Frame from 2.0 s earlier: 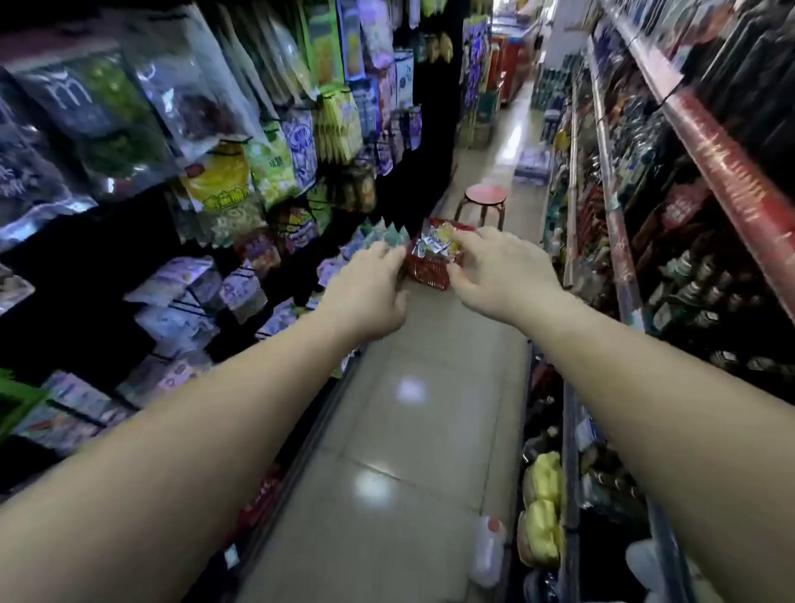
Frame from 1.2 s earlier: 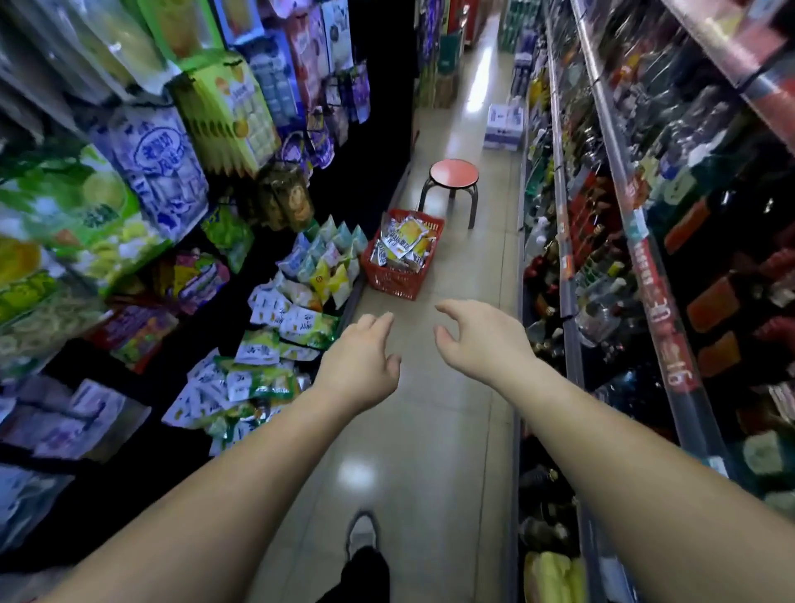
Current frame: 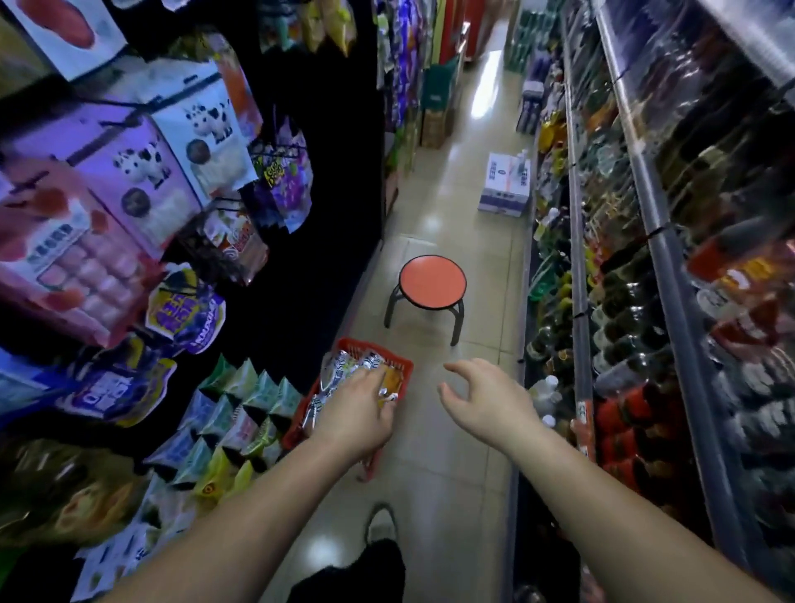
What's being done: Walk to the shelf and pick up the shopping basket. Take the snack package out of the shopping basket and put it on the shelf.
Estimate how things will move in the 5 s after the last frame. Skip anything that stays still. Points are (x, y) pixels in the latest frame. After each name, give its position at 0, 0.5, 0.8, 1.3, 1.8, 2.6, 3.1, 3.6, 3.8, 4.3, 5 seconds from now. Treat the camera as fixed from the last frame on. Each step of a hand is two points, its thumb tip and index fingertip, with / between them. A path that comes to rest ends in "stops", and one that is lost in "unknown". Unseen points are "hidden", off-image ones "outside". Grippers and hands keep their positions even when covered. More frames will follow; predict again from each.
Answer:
silver and yellow snack packs (first bunch): hidden hidden hidden hidden (354, 376) (354, 376) (354, 376) (356, 372) (355, 359) (360, 357) (349, 304)
left hand: (393, 398)/(383, 360) (419, 249)/(404, 241) (417, 213)/(396, 212) (375, 189)/(357, 192) (380, 207)/(369, 219) (354, 330)/(351, 339) (342, 362)/(334, 379) (352, 375)/(364, 403) (352, 365)/(348, 391) (352, 376)/(352, 412) (335, 338)/(326, 337)
right hand: (439, 378)/(444, 359) (449, 217)/(445, 220) (437, 183)/(432, 186) (379, 164)/(371, 170) (375, 190)/(366, 200) (343, 320)/(342, 323) (340, 354)/(333, 359) (347, 361)/(339, 364) (352, 368)/(339, 374) (356, 369)/(339, 375) (342, 324)/(322, 325)

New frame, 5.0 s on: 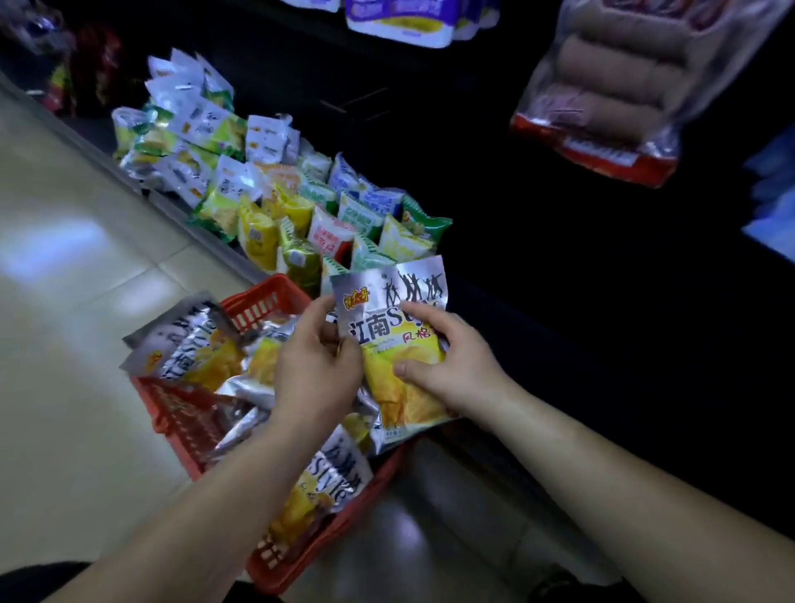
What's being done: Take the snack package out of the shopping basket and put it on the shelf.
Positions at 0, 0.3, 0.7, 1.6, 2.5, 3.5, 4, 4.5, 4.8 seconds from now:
silver and yellow snack packs (first bunch): (397, 354) (532, 399) (639, 431) (612, 411) stops
silver and yellow snack packs (second bunch): hidden (366, 414) (366, 414) (335, 432) (343, 434) (331, 380) (341, 360) (409, 342) (526, 331)
silver and yellow snack packs (third bunch): (311, 495) (311, 495) (311, 495) (311, 495) (295, 494) (316, 474) (308, 460) (297, 378) (418, 329)
left hand: (350, 333)/(347, 298) (512, 387)/(504, 369) (619, 443)/(624, 407) (309, 454)/(272, 418) (285, 478)/(256, 464) (307, 454)/(287, 418) (289, 435)/(267, 424) (265, 383)/(265, 377) (421, 319)/(408, 328)
right hand: (397, 371)/(400, 310) (549, 417)/(561, 377) (655, 436)/(670, 407) (320, 425)/(332, 371) (347, 419)/(337, 410) (346, 374)/(362, 353) (349, 353)/(357, 327) (419, 334)/(431, 306) (561, 327)/(580, 301)

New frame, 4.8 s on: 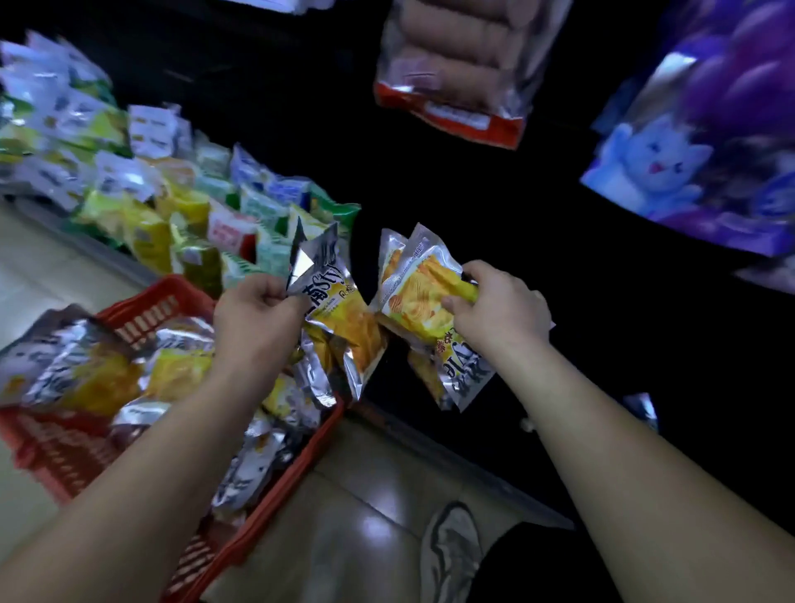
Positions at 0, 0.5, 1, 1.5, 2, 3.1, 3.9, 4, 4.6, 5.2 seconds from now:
silver and yellow snack packs (second bunch): (429, 305) (594, 374) (600, 395) stops
silver and yellow snack packs (third bunch): (333, 317) (492, 370) (452, 392) (486, 373) stops
silver and yellow snack packs (fourth bunch): (68, 367) (68, 367) (68, 367) (68, 367) (68, 367) (98, 362) (137, 387) (143, 379) (199, 338) (582, 357)
silver and yellow snack packs (fifth bunch): (181, 378) (181, 378) (181, 378) (181, 378) (181, 378) (204, 402) (212, 389) (214, 382) (286, 311) (644, 342)
left hand: (306, 299)/(292, 309) (496, 365)/(487, 370) (476, 398)/(450, 401) (275, 421)/(277, 409) (135, 362)/(122, 330) (150, 379)/(61, 368) (155, 405)/(154, 393) (148, 395)/(144, 383) (196, 332)/(170, 303) (574, 350)/(556, 344)
right hand: (446, 292)/(464, 266) (628, 370)/(665, 354) (506, 416)/(505, 393) (322, 385)/(322, 381) (218, 377)/(210, 358) (177, 408)/(215, 371) (218, 412)/(212, 372) (226, 398)/(213, 367) (313, 329)/(289, 286) (671, 390)/(653, 330)

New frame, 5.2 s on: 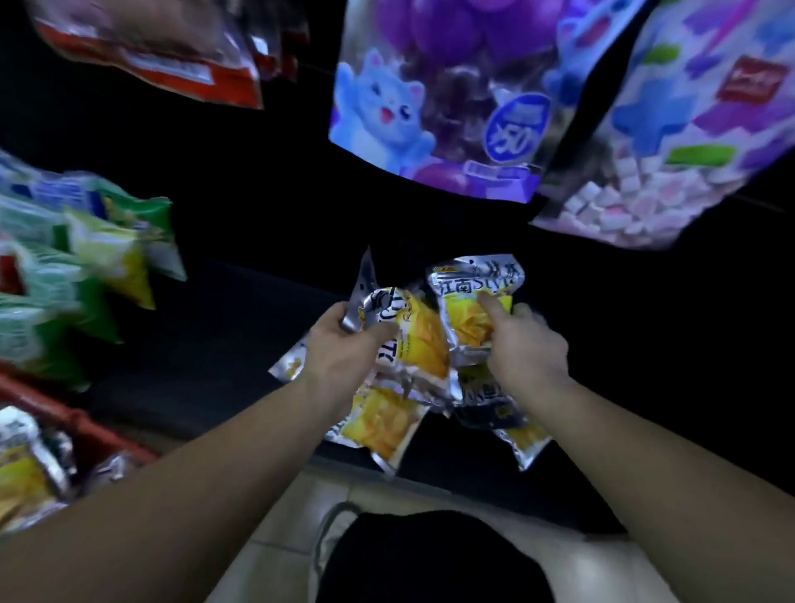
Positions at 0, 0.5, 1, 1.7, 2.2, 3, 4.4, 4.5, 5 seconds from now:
silver and yellow snack packs (fourth bunch): (404, 336) (430, 356) hidden hidden hidden hidden hidden hidden hidden
silver and yellow snack packs (fifth bunch): (475, 305) (493, 339) stops
silver and yellow snack packs (sixth bunch): hidden hidden outside outside outside (121, 335) (341, 320) stops
left hand: (396, 330)/(379, 327) (419, 408)/(412, 406) (192, 421)/(188, 405) outside outside (81, 372)/(84, 365) outside outside outside
right hand: (505, 347)/(483, 290) (437, 396)/(447, 375) (251, 394)/(270, 385) (4, 522)/(38, 486) (4, 534)/(22, 485) (91, 348)/(122, 312) outside/(12, 519) outside/(29, 500) outside/(51, 444)

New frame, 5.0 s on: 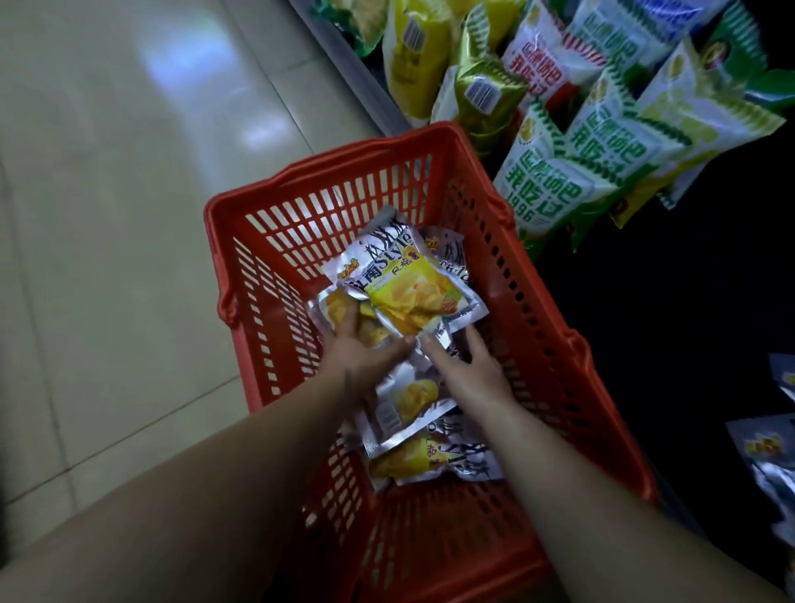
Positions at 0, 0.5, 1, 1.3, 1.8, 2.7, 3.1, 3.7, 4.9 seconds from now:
silver and yellow snack packs (seventh bunch): (407, 288) (414, 297) (413, 252) (545, 205) outside outside outside hidden hidden
silver and yellow snack packs (eighth bunch): hidden hidden hidden (524, 483) (524, 483) (524, 483) (428, 347) (421, 352) (422, 354)
left hand: (420, 337)/(358, 299) (405, 338)/(381, 311) (415, 296)/(374, 321) (662, 282)/(584, 278) outside (513, 448)/(514, 420) (409, 345)/(395, 326) (395, 341)/(383, 337) (434, 341)/(416, 334)
right hand: (423, 330)/(465, 316) (430, 328)/(444, 333) (464, 320)/(510, 285) outside unknown

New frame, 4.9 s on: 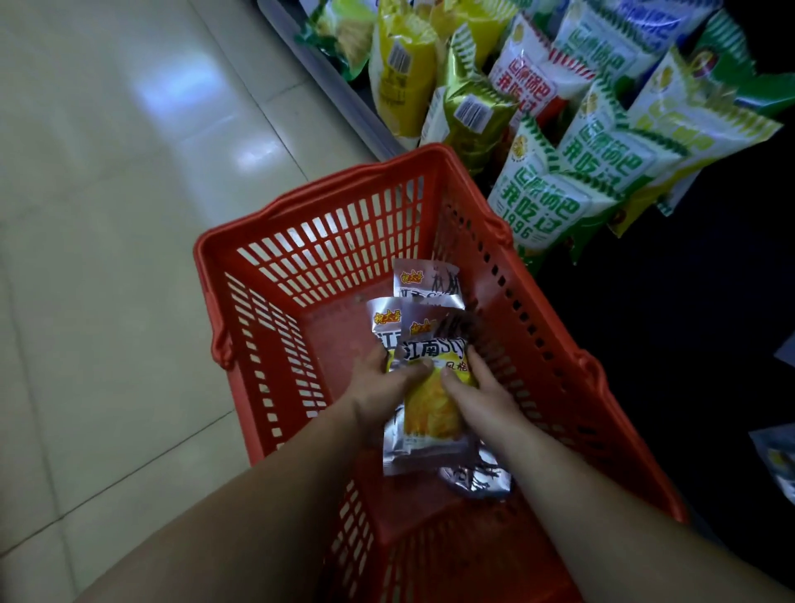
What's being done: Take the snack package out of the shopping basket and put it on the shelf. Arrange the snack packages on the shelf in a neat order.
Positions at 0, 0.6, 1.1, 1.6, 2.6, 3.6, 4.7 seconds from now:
red plastic shopping basket: (422, 392) (422, 392) (422, 392) (422, 392) (422, 392) (372, 453) (447, 295)
silver and yellow snack packs (eighth bunch): (425, 379) (410, 375) (402, 381) (452, 433) outside outside outside
left hand: (436, 364)/(418, 356) (414, 357)/(384, 314) (403, 360)/(375, 322) (487, 399)/(418, 274) outside outside/(663, 575) outside
right hand: (437, 364)/(467, 341) (468, 453)/(480, 453) (460, 381)/(441, 382) (521, 394)/(519, 383) outside outside outside

